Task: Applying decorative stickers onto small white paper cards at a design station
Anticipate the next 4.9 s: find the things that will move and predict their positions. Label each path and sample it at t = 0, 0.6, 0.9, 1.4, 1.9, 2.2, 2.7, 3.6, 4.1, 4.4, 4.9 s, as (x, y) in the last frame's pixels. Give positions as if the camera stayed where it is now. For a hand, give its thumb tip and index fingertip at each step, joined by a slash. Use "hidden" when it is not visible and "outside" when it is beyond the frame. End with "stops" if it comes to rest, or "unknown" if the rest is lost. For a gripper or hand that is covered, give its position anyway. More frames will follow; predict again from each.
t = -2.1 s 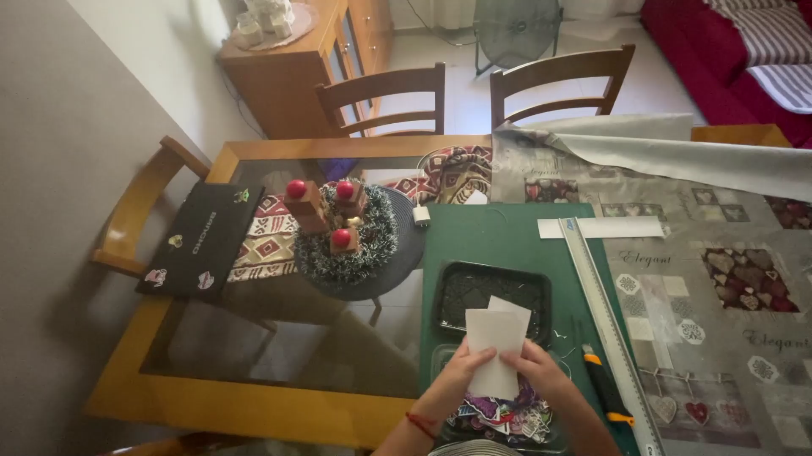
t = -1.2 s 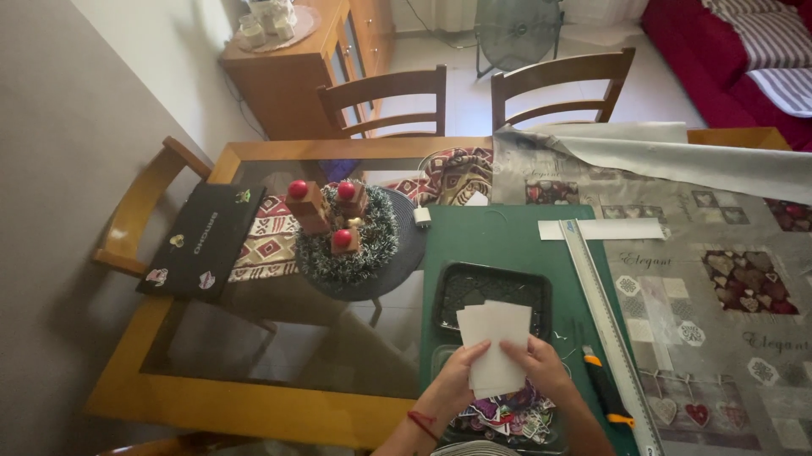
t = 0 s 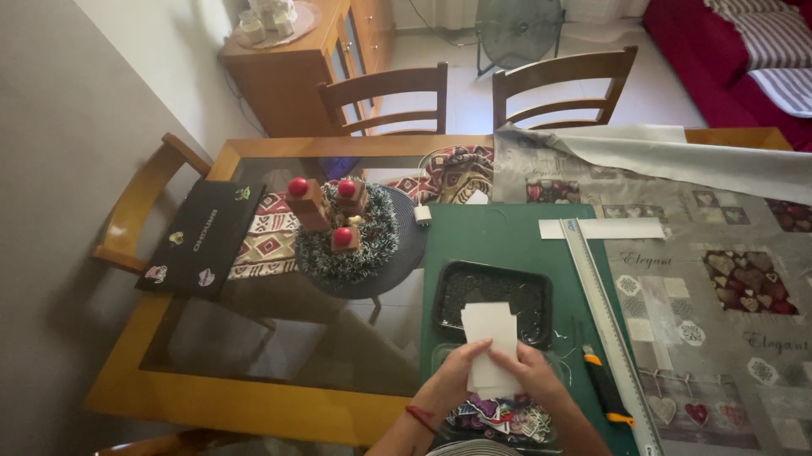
left hand: (491, 338)/(506, 343) (484, 336)/(489, 336) (490, 335)/(495, 332) (497, 346)/(486, 321) (490, 335)/(494, 335) (485, 334)/(491, 333) (491, 336)/(495, 331) (492, 337)/(499, 334) (484, 332)/(490, 329) (493, 335)/(496, 330) (496, 344)/(498, 330)
right hand: (494, 352)/(490, 348) (529, 326)/(524, 336) (516, 332)/(515, 334) (500, 353)/(499, 347) (495, 340)/(515, 357) (519, 332)/(517, 338) (510, 340)/(505, 335) (502, 342)/(508, 333) (541, 323)/(542, 328) (523, 329)/(519, 334) (502, 354)/(500, 346)

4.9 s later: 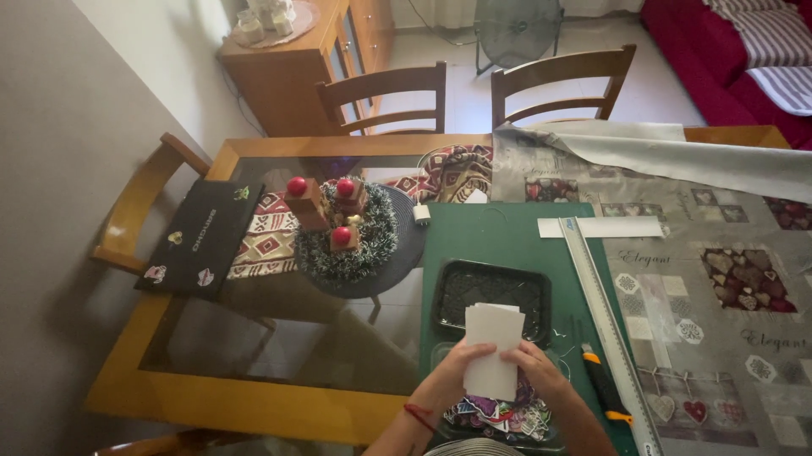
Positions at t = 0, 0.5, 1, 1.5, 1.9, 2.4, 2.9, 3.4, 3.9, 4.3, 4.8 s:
stack of white paper cards: (492, 351) (491, 342) (481, 340) (493, 344) (496, 345) (495, 341) (480, 337) (492, 345) stops
left hand: (496, 342)/(497, 328) (486, 329)/(493, 327) (478, 329)/(486, 325) (492, 337)/(479, 315) (491, 331)/(505, 335) (489, 330)/(497, 326) (478, 327)/(483, 327) (494, 341)/(481, 321) (489, 332)/(498, 332) (483, 331)/(489, 332) (487, 332)/(490, 334)
right hand: (502, 352)/(499, 344) (496, 335)/(520, 325) (538, 320)/(539, 329) (499, 348)/(496, 339) (495, 339)/(504, 344) (504, 338)/(506, 331) (541, 319)/(540, 327) (500, 351)/(498, 345) (490, 340)/(516, 345) (502, 339)/(507, 347) (516, 332)/(511, 334)

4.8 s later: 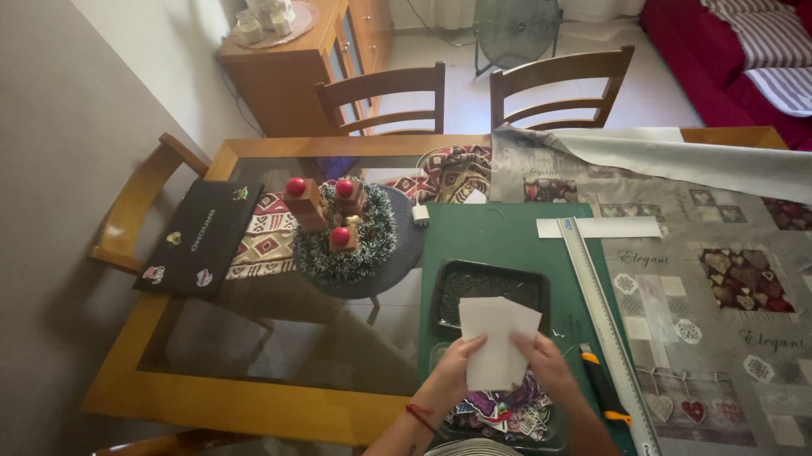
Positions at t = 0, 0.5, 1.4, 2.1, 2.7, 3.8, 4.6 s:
stack of white paper cards: (495, 342) (490, 351) (492, 359) (488, 350) (475, 344) (492, 343) (491, 339)
left hand: (486, 332)/(489, 334) (492, 343)/(493, 339) (498, 345)/(502, 341) (492, 334)/(493, 330) (474, 328)/(484, 325) (487, 336)/(488, 324) (477, 329)/(481, 323)
right hand: (514, 333)/(510, 334) (494, 350)/(490, 348) (499, 338)/(513, 301) (487, 348)/(489, 344) (515, 332)/(529, 335) (499, 334)/(509, 330) (500, 334)/(510, 317)

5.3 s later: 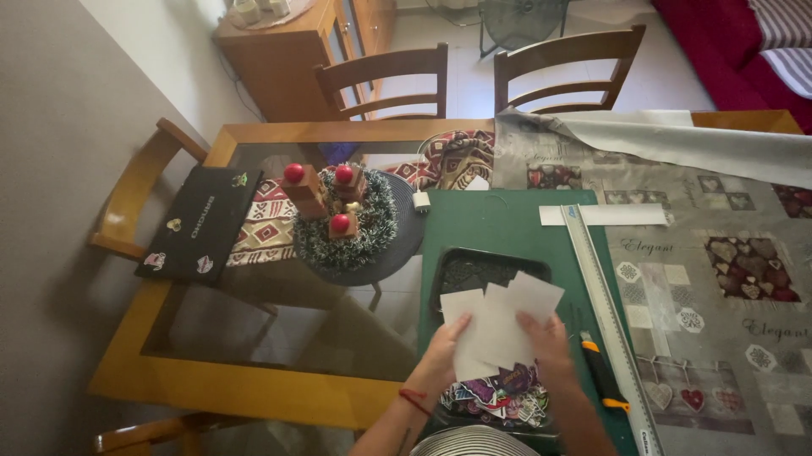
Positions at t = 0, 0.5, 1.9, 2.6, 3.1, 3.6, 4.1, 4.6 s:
left hand: (469, 314)/(480, 312) (480, 321)/(484, 312) (485, 324)/(484, 313) (463, 309)/(468, 311) (480, 318)/(480, 307) stops
right hand: (519, 314)/(528, 310) (497, 327)/(507, 307) (498, 325)/(501, 315) (517, 312)/(525, 309) (495, 327)/(499, 320) (497, 323)/(502, 316) (507, 319)/(510, 311) (501, 324)/(501, 315)

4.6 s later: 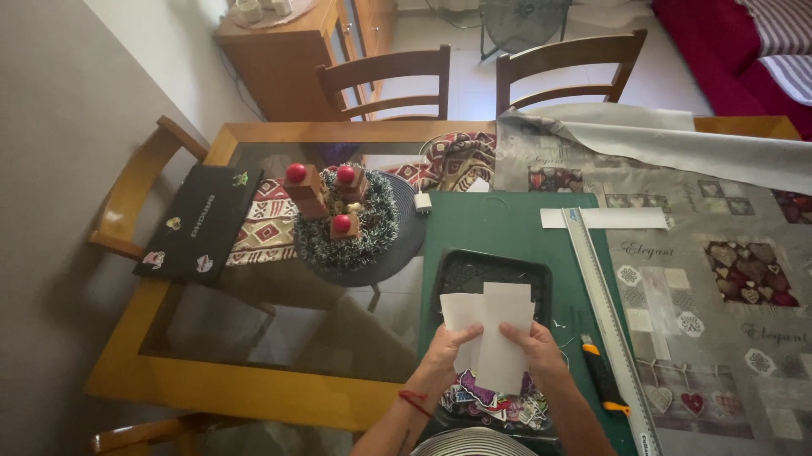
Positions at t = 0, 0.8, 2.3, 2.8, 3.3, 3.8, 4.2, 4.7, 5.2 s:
stack of white paper cards: (491, 336) (499, 330) (499, 327) (500, 333) (492, 340) (483, 384) (485, 393) (483, 358) (485, 346)
left hand: (481, 324)/(478, 312) (471, 316)/(478, 316) (465, 313)/(473, 314) (478, 320)/(481, 320) (483, 320)/(494, 321) (485, 363)/(494, 368) (481, 375)/(509, 378) (491, 356)/(494, 342) (489, 339)/(492, 335)
right hand: (503, 326)/(503, 317) (516, 319)/(522, 311) (523, 316)/(527, 308) (512, 322)/(523, 302) (495, 328)/(505, 311) (493, 347)/(485, 329) (490, 356)/(474, 345) (493, 337)/(499, 298) (493, 333)/(487, 326)

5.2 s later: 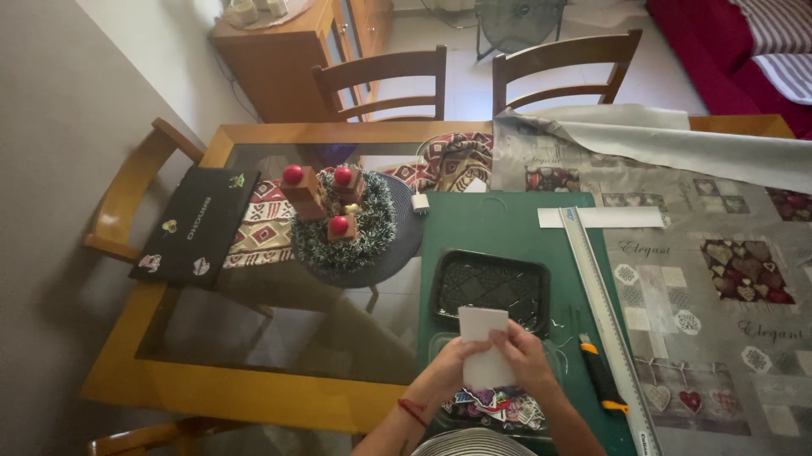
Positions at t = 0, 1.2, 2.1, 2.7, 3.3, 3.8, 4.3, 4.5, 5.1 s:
stack of white paper cards: (486, 347) (476, 344) (483, 335) (487, 334) (488, 331) (491, 333) (484, 334) (481, 335) (489, 331)
left hand: (489, 340)/(493, 336) (488, 336)/(484, 322) (473, 320)/(483, 316) (478, 320)/(478, 311) (473, 316)/(473, 310) (464, 313)/(469, 315) (474, 319)/(476, 312) (477, 321)/(470, 311) (471, 312)/(475, 311)
right hand: (493, 334)/(487, 327) (480, 337)/(488, 313) (501, 320)/(492, 324) (508, 327)/(504, 328) (514, 319)/(511, 317) (505, 324)/(508, 318) (492, 334)/(497, 322) (497, 330)/(492, 320) (512, 320)/(514, 317)

